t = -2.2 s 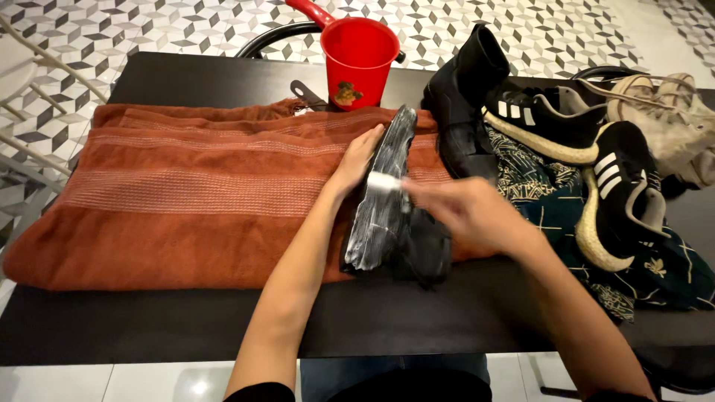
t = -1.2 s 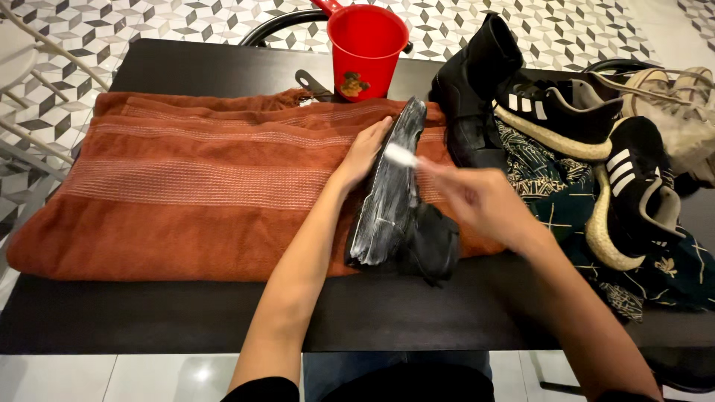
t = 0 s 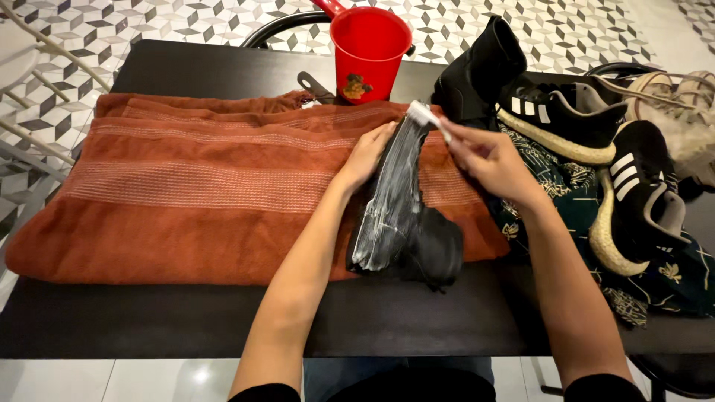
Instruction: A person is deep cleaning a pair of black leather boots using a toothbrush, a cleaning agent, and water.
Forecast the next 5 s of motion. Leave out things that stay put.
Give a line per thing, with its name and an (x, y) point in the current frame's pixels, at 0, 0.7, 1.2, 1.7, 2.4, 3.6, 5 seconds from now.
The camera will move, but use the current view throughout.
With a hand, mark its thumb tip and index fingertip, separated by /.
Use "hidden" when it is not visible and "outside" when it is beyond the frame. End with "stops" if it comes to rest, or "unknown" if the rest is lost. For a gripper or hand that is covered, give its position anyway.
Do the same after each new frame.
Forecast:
black leather boot: (400, 208) (397, 206) (398, 199) (397, 195) (396, 193) (393, 198) (400, 204)
pink and white toothbrush: (445, 133) (444, 123) (408, 282) (406, 248) (410, 212) (428, 226) (422, 172)
left hand: (395, 124)/(407, 127) (392, 127)/(405, 124) (375, 117)/(391, 119) (372, 117)/(386, 116) (382, 112)/(399, 117) (381, 115)/(394, 112) (382, 120)/(396, 123)
right hand: (448, 147)/(439, 123) (447, 135)/(440, 113) (434, 285)/(399, 283) (429, 260)/(396, 252) (420, 229)/(401, 225) (437, 239)/(417, 226) (434, 187)/(412, 186)

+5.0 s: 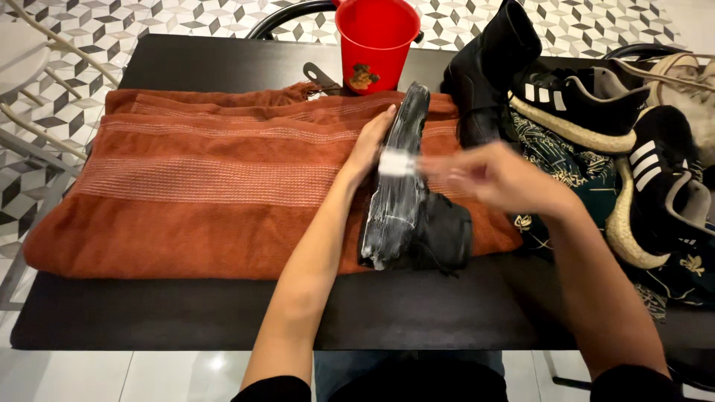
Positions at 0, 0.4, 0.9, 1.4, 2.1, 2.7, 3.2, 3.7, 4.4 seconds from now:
pink and white toothbrush: (429, 168) (419, 189) (448, 111) (456, 109) (454, 106) (423, 240) (418, 212) (418, 209) (444, 239)
right hand: (442, 183)/(419, 182) (434, 208)/(411, 199) (450, 129)/(436, 105) (459, 121)/(448, 100) (456, 115)/(445, 95) (441, 255)/(412, 239) (435, 234)/(409, 213) (435, 224)/(408, 210) (453, 251)/(433, 237)

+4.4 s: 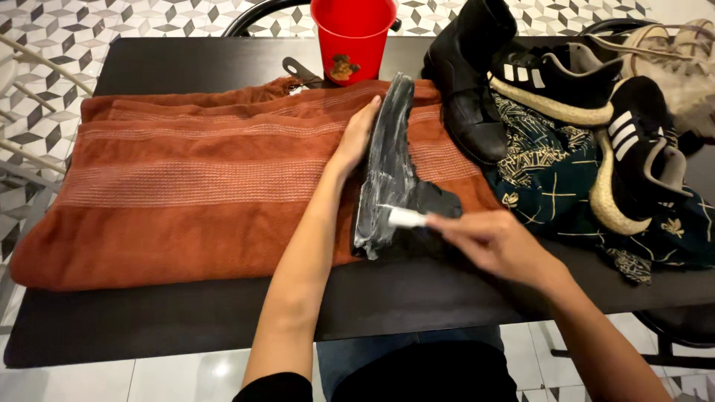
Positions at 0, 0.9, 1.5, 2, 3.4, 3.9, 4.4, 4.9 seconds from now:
black leather boot: (394, 183) (411, 171) (432, 181) (477, 184) (609, 183) (395, 164) (387, 162) (377, 171)
pink and white toothbrush: (437, 223) (514, 125) (531, 145) stops
green pump bottle with white nozzle: hidden hidden outside outside outside (529, 180) (501, 179) (464, 177)
left hand: (379, 99)/(392, 98) (338, 96)/(360, 93) (366, 108)/(391, 114) (417, 111)/(439, 112) (534, 96)/(544, 92) (290, 126)/(309, 114) (274, 128)/(295, 118) (267, 126)/(291, 115)
right hand: (447, 235)/(426, 223) (516, 133)/(521, 127) (530, 206)/(537, 203) (574, 222)/(574, 238) outside (503, 178)/(547, 124) (481, 161)/(528, 100) (448, 173)/(445, 132)

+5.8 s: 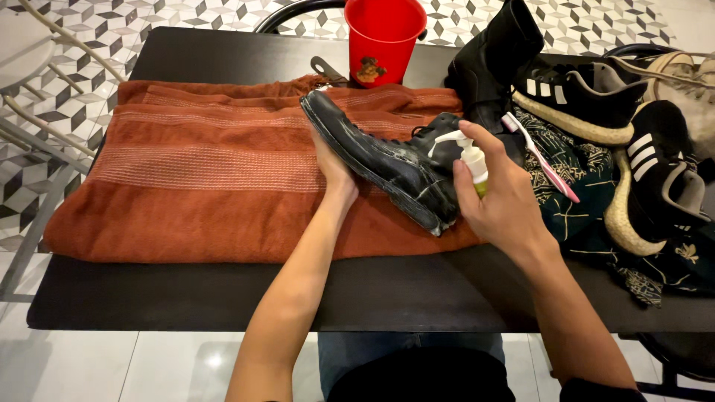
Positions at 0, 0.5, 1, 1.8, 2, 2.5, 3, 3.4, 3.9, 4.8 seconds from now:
black leather boot: (393, 165) (399, 161) (402, 161) (452, 188) (455, 199) (452, 199) (432, 185) (409, 174) (396, 178) (377, 171)
pink and white toothbrush: (542, 160) (542, 160) (542, 160) (542, 160) (542, 160) (542, 160) (547, 155) (524, 151) (509, 152) (454, 59)
green pump bottle with white nozzle: (477, 176) (487, 182) (491, 190) (660, 147) (642, 147) (665, 149) (642, 157) stops
left hand: (303, 116)/(327, 114) (309, 117)/(337, 116) (318, 116)/(347, 117) (394, 113)/(420, 125) (398, 119)/(425, 132) (399, 121)/(418, 138) (370, 120)/(392, 136) (250, 168)/(275, 173) (269, 193)/(286, 195) (308, 102)/(322, 107)
right hand: (459, 168)/(466, 127) (478, 178)/(476, 140) (479, 186)/(478, 150) (664, 130)/outside (652, 134)/outside (645, 160)/outside (550, 180)/(559, 182) (542, 182)/(536, 162) (526, 176)/(517, 165) (395, 39)/(395, 28)

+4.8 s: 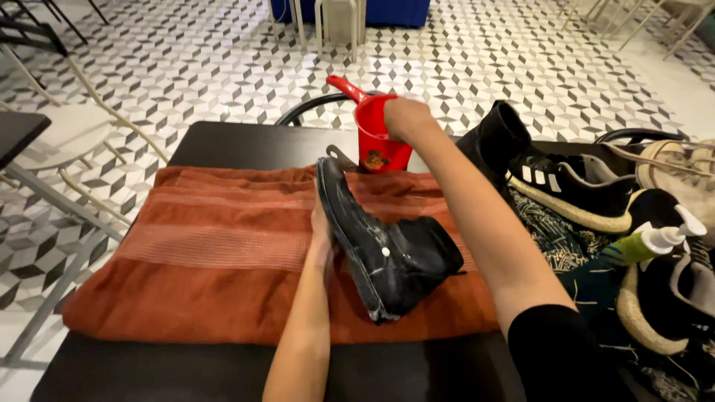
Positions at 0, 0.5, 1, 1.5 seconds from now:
black leather boot: (380, 246) (375, 245) (379, 244) (403, 228)
pink and white toothbrush: (443, 157) (419, 119) (419, 145) (496, 219)
left hand: (317, 184)/(330, 186) (323, 181)/(334, 178) (320, 182)/(324, 171) (343, 194)/(339, 180)
right hand: (395, 132)/(395, 123) (428, 125)/(427, 122) (431, 161)/(431, 153) (504, 245)/(501, 222)

